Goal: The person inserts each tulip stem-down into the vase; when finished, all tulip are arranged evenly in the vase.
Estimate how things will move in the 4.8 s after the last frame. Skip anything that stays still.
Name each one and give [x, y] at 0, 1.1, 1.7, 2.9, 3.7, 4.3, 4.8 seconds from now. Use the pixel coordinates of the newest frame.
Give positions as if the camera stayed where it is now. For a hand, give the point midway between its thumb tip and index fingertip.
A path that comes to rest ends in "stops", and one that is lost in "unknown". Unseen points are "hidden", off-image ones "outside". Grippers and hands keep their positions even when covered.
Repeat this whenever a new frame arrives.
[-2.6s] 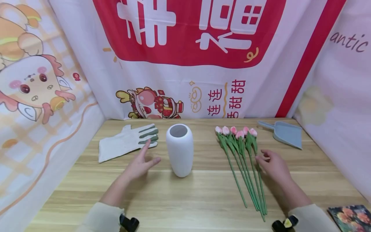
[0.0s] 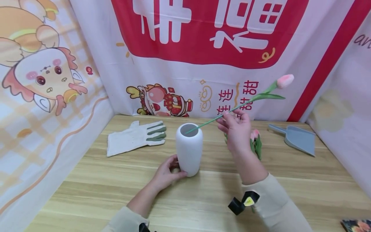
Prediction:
pink and white tulip: [243, 104] [203, 94] [179, 115] stops
pink tulip: [263, 169] [263, 169] [263, 169] [263, 169] [262, 169] [267, 171] [264, 160]
right hand: [225, 110] [195, 119] [193, 120] [256, 146] [257, 165] [262, 163] [259, 151]

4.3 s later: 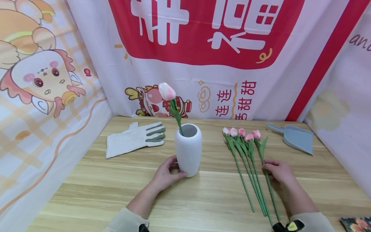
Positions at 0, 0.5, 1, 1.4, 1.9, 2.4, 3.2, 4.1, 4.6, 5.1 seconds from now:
pink tulip: [266, 171] [262, 160] [257, 141] [252, 127] [242, 114] [237, 105] [202, 105] [184, 112] stops
right hand: [261, 163] [258, 151] [255, 139] [252, 124] [239, 112] [227, 109] [195, 120] [205, 124] [236, 136] [251, 152]

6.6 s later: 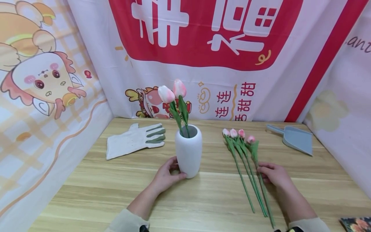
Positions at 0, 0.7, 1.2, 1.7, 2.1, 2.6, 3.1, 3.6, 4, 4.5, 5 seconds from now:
pink tulip: [259, 175] [255, 159] [253, 137] [247, 118] [240, 113] [230, 105] [205, 107] [193, 115] stops
right hand: [255, 166] [254, 148] [254, 133] [249, 116] [235, 113] [220, 110] [198, 121] [194, 124] [204, 123] [234, 135] [247, 152]

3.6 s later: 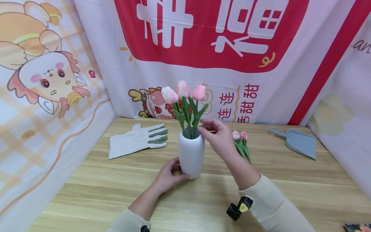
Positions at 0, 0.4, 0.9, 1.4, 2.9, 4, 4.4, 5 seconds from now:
pink tulip: [247, 152] [247, 152] [247, 152] [247, 152] [259, 169] [253, 132] [249, 120] [242, 111]
right hand: [197, 125] [206, 125] [237, 137] [250, 154] [253, 158] [252, 129] [246, 118] [231, 115]

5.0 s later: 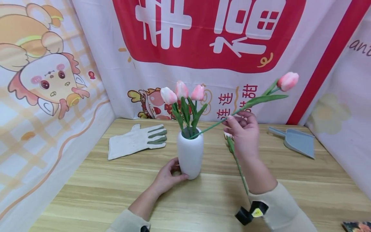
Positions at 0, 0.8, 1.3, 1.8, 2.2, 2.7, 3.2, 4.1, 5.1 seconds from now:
pink tulip: [240, 111] [208, 108] [201, 118] stops
pale pink tulip: [248, 171] [248, 171] [248, 171] [248, 171] [248, 171] [248, 171] [249, 171] [252, 164] [252, 138]
right hand: [229, 115] [199, 124] [199, 124] [215, 126] [235, 139] [244, 152] [243, 162] [246, 155] [251, 136]

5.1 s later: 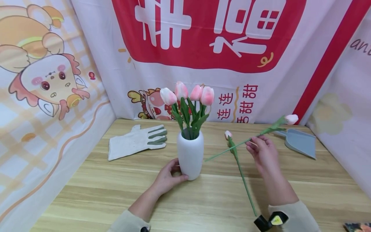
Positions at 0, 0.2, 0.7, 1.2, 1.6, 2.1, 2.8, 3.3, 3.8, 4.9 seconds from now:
pale pink tulip: [252, 139] [252, 134] [249, 125] [250, 120] [236, 113] [200, 115] [186, 128] stops
right hand: [251, 136] [251, 131] [247, 124] [237, 121] [217, 124] [194, 130] [205, 132] [230, 143] [236, 158] [237, 164]

